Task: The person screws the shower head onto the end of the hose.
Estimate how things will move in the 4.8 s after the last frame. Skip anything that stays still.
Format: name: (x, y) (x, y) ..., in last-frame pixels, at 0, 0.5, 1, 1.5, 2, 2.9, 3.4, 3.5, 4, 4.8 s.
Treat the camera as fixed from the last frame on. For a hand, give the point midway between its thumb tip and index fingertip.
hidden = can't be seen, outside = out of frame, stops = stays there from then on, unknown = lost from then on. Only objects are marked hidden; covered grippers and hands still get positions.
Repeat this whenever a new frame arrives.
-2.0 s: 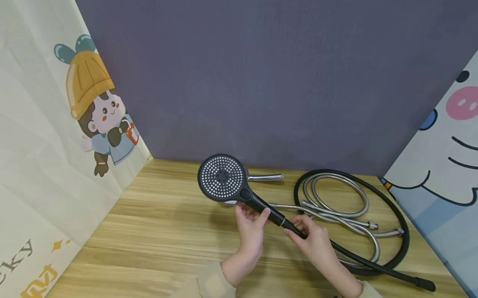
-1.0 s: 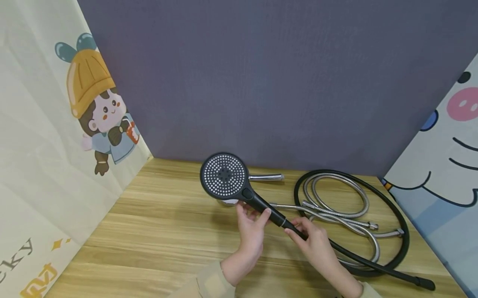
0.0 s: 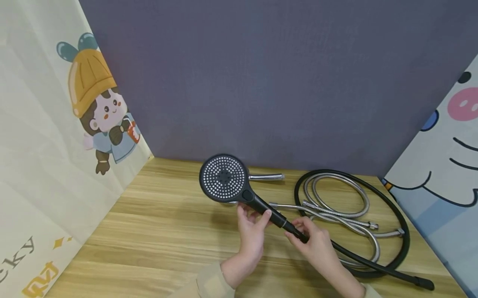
large black shower head: (238, 189) (238, 189) (238, 188) (238, 190) (239, 190) (243, 189) (245, 190) (245, 191) (242, 197) (233, 215)
left hand: (263, 206) (263, 206) (262, 207) (263, 208) (263, 208) (244, 217) (212, 200) (208, 197) (197, 186) (197, 203)
right hand: (292, 232) (288, 224) (278, 218) (276, 220) (276, 219) (279, 219) (281, 220) (281, 220) (280, 225) (272, 237)

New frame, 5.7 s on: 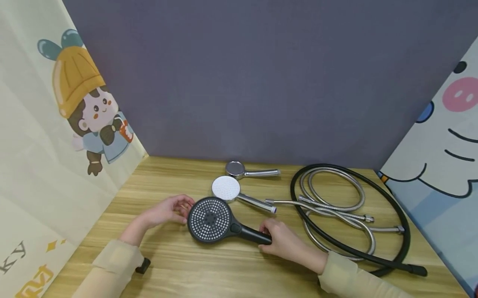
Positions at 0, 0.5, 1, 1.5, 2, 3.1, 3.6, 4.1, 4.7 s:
white-faced chrome shower head: (236, 194) (236, 194) (236, 194) (236, 194) (236, 194) (236, 194) (236, 194) (238, 189) (242, 180)
left hand: (191, 215) (191, 218) (186, 213) (193, 191) (204, 180) (215, 184) (215, 185) (216, 181) (218, 171)
right hand: (263, 243) (261, 246) (262, 236) (268, 213) (263, 201) (256, 203) (256, 203) (260, 198) (266, 189)

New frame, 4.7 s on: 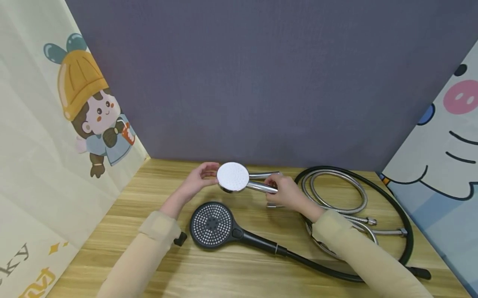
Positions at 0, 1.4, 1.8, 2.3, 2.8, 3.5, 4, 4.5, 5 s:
white-faced chrome shower head: (244, 182) (249, 163) (247, 163) (245, 163) (242, 165) (239, 164) (243, 165) (237, 168) (237, 169)
left hand: (220, 173) (251, 186) (261, 184) (262, 180) (260, 180) (255, 179) (258, 183) (251, 186) (251, 188)
right hand: (268, 191) (275, 181) (271, 183) (267, 184) (264, 187) (269, 195) (270, 197) (283, 203) (283, 204)

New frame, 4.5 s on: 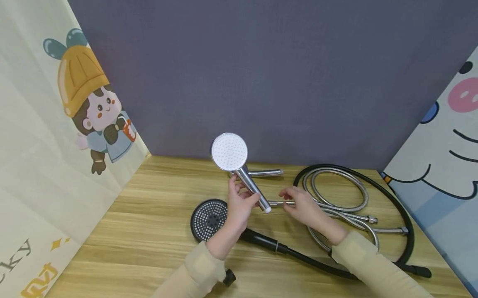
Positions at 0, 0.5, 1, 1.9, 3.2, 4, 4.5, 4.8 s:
white-faced chrome shower head: (238, 166) (238, 166) (235, 167) (233, 167) (226, 163) (222, 162) (221, 166) (220, 167)
left hand: (252, 184) (252, 186) (249, 186) (248, 186) (244, 179) stops
right hand: (284, 202) (284, 202) (281, 206) (282, 201) (291, 193) (287, 197) stops

